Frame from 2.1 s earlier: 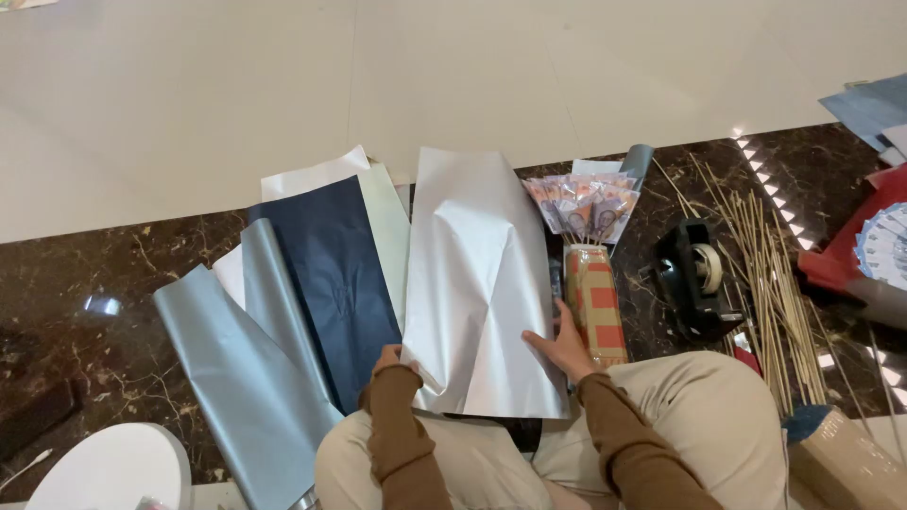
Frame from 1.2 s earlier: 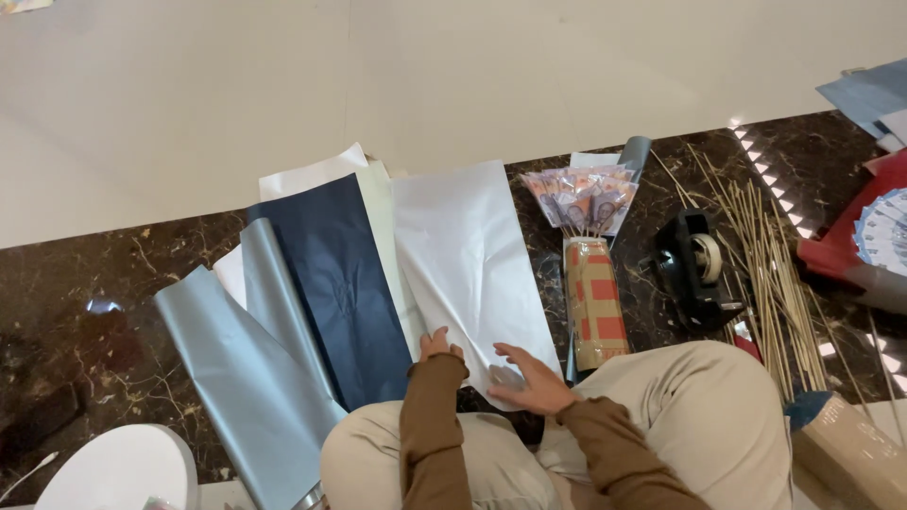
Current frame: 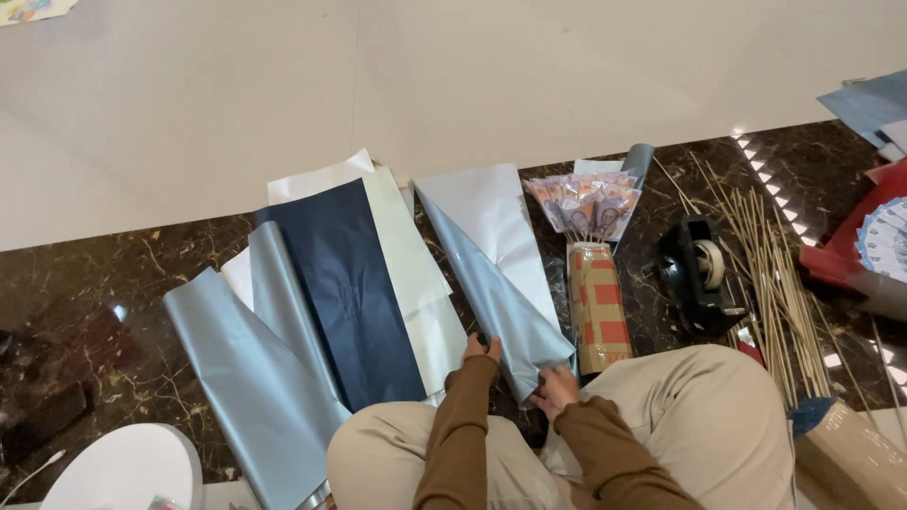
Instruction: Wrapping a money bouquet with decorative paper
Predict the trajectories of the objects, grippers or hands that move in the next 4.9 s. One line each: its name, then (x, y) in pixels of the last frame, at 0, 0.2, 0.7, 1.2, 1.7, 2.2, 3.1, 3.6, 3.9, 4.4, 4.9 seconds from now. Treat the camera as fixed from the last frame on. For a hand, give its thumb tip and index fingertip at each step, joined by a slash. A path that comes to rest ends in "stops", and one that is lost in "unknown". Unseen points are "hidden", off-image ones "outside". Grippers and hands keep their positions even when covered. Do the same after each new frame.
left hand: (497, 334)/(475, 330) (493, 339)/(478, 337) (488, 339)/(477, 346) (492, 340)/(477, 347) (495, 333)/(489, 341) (493, 336)/(477, 344) (490, 331)/(468, 343) (482, 336)/(470, 339) (481, 345)/(466, 343) (467, 340)/(462, 354) (461, 346)/(463, 361)
right hand: (538, 368)/(550, 366) (536, 369)/(544, 364) (537, 367)/(541, 362) (538, 365)/(548, 362) (531, 355)/(543, 359) (533, 355)/(575, 331) (494, 366)/(519, 328) (497, 367)/(502, 341) (510, 367)/(526, 334) (503, 373)/(527, 332) (520, 365)/(529, 333)

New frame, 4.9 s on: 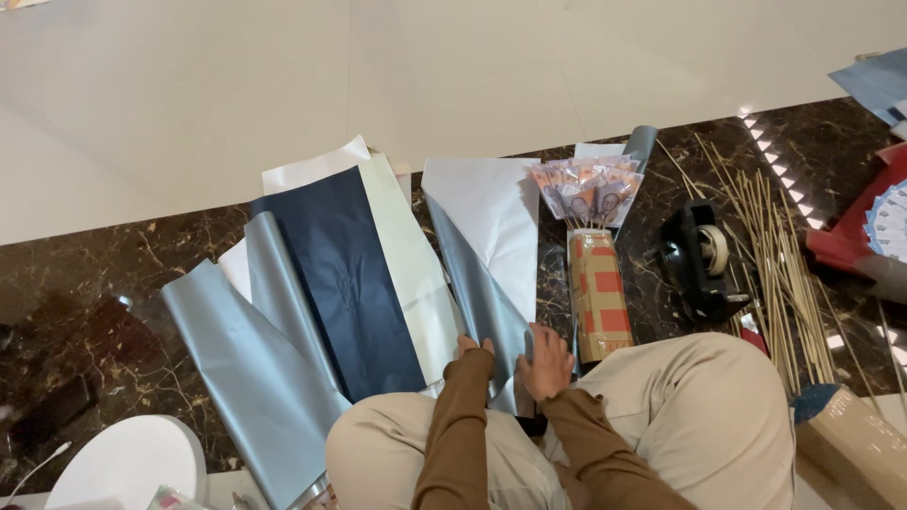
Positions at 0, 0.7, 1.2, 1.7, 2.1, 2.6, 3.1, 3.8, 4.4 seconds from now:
left hand: (462, 336)/(464, 351) (493, 331)/(472, 338) (490, 329)/(472, 339) (494, 332)/(475, 344) (492, 331)/(469, 341) (486, 323)/(481, 338) (482, 331)/(474, 340) (486, 326)/(471, 336) (482, 330)/(465, 336)
right hand: (522, 355)/(531, 323) (496, 366)/(515, 333) (528, 334)/(518, 338) (523, 364)/(532, 348) (534, 342)/(537, 338) (564, 341)/(568, 339) (559, 350)/(570, 345) (536, 363)/(548, 355) (545, 360)/(558, 344)

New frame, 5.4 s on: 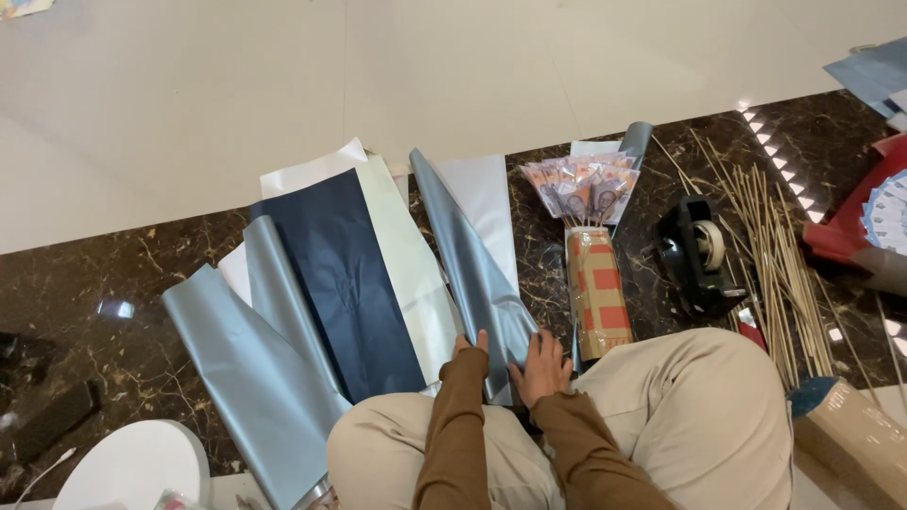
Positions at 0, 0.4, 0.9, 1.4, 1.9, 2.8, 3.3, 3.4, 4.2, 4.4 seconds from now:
left hand: (481, 330)/(463, 341) (481, 330)/(468, 339) (474, 318)/(464, 335) (481, 311)/(463, 335) (494, 319)/(464, 337) (501, 334)/(467, 337) stops
right hand: (510, 364)/(534, 335) (530, 349)/(534, 341) (539, 334)/(541, 327) (519, 349)/(519, 339) (501, 353)/(509, 347) (521, 344)/(525, 347) (522, 352)/(528, 347) (523, 351)/(531, 345) (522, 358)/(525, 356) (523, 360)/(524, 356)

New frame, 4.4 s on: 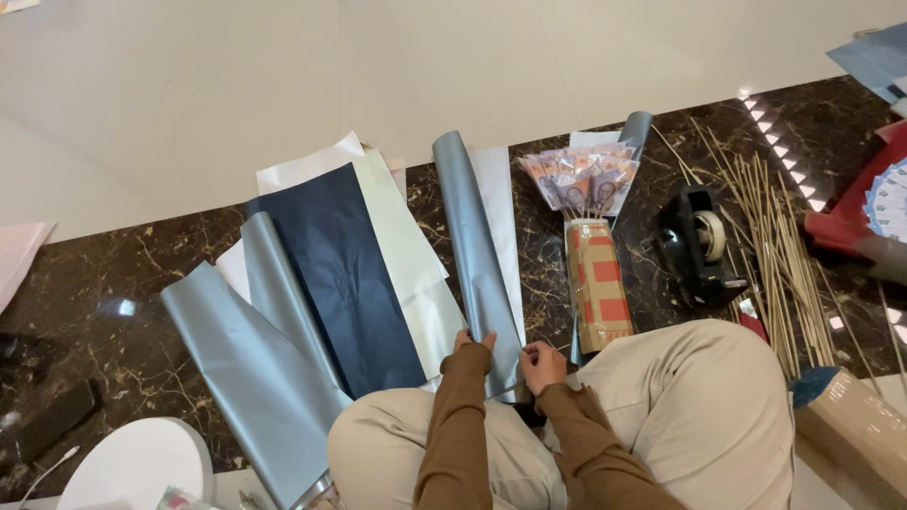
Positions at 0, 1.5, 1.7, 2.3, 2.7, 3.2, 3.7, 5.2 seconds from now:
left hand: (496, 331)/(468, 332) (497, 343)/(488, 325) (509, 355)/(510, 343) (515, 360)/(511, 343) (514, 356)/(511, 342) (516, 359)/(512, 342) (516, 359)/(511, 341) (517, 360)/(515, 348)
right hand: (522, 354)/(523, 350) (521, 358)/(524, 353) (521, 358)/(525, 354) (523, 362)/(527, 357) (522, 360)/(524, 356) (723, 256)/(727, 252) (727, 268)/(737, 273) (738, 270)/(742, 274)

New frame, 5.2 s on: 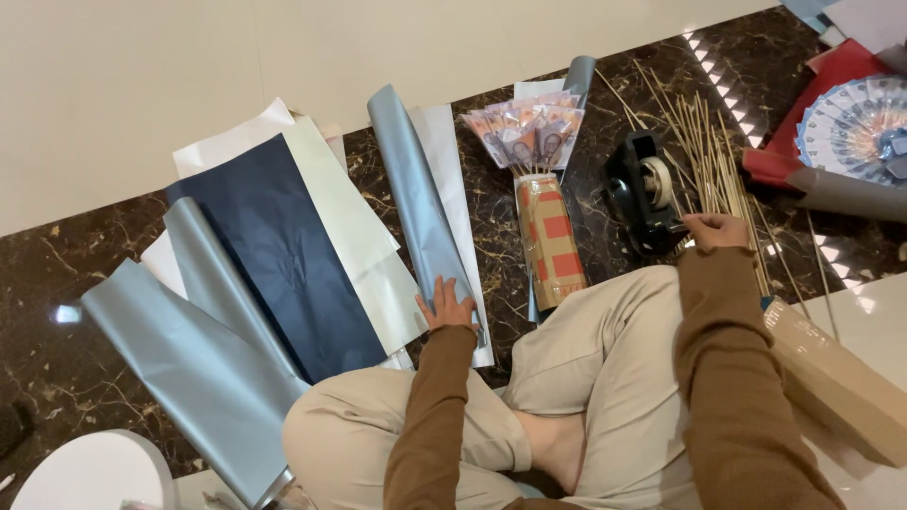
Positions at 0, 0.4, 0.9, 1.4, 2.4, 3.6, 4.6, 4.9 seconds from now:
piece of clear tape: (679, 221) (677, 228) (679, 228) (680, 228) (680, 229) (560, 258) (476, 305) (473, 306)
right hand: (683, 216)/(688, 219) (683, 223)/(686, 224) (685, 234)/(686, 228) (680, 239)/(681, 239) (680, 236)/(680, 236) (558, 264)/(557, 254) (488, 314)/(476, 307) (482, 312)/(479, 311)

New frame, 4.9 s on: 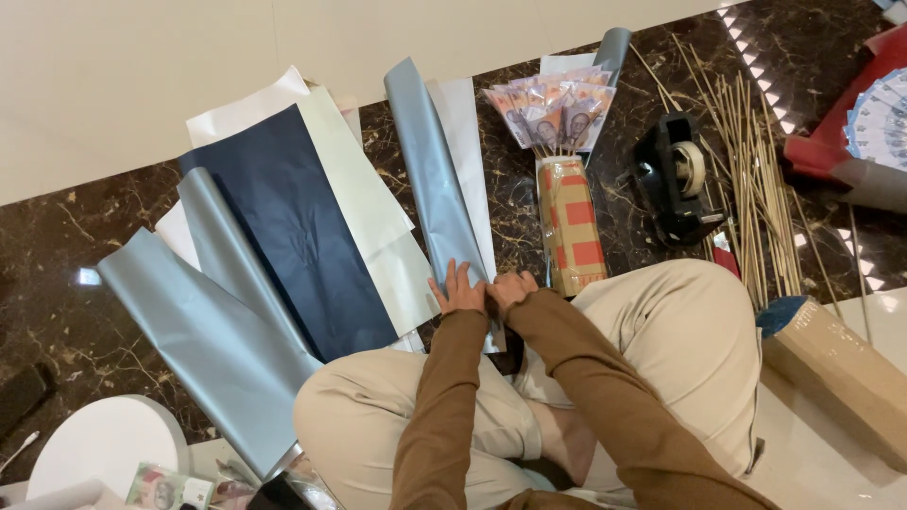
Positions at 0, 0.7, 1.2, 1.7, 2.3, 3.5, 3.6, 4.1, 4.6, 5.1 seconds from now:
blue and white wrapping paper sheet: (445, 201) (444, 203) (444, 203) (444, 205) (446, 204) (446, 205) (448, 203) (452, 211) (444, 220) (439, 221)
money bouquet with cardboard base: (561, 170) (561, 170) (561, 170) (561, 170) (561, 170) (561, 170) (561, 170) (554, 167) (478, 198) (475, 197)
left hand: (482, 295)/(485, 285) (481, 294)/(483, 288) (479, 295)/(482, 287) (478, 294)/(482, 282) (485, 302)/(484, 282) (487, 309)/(485, 283) (489, 308)/(488, 282) (462, 283)/(432, 270) (467, 292)/(445, 289) (465, 299)/(443, 288)
right hand: (496, 294)/(493, 294) (494, 292)/(494, 294) (485, 293)/(494, 298) (498, 290)/(493, 282) (509, 325)/(493, 311) (512, 284)/(513, 255) (543, 255)/(564, 217) (552, 254)/(600, 209) (490, 288)/(523, 234) (483, 291)/(517, 233)

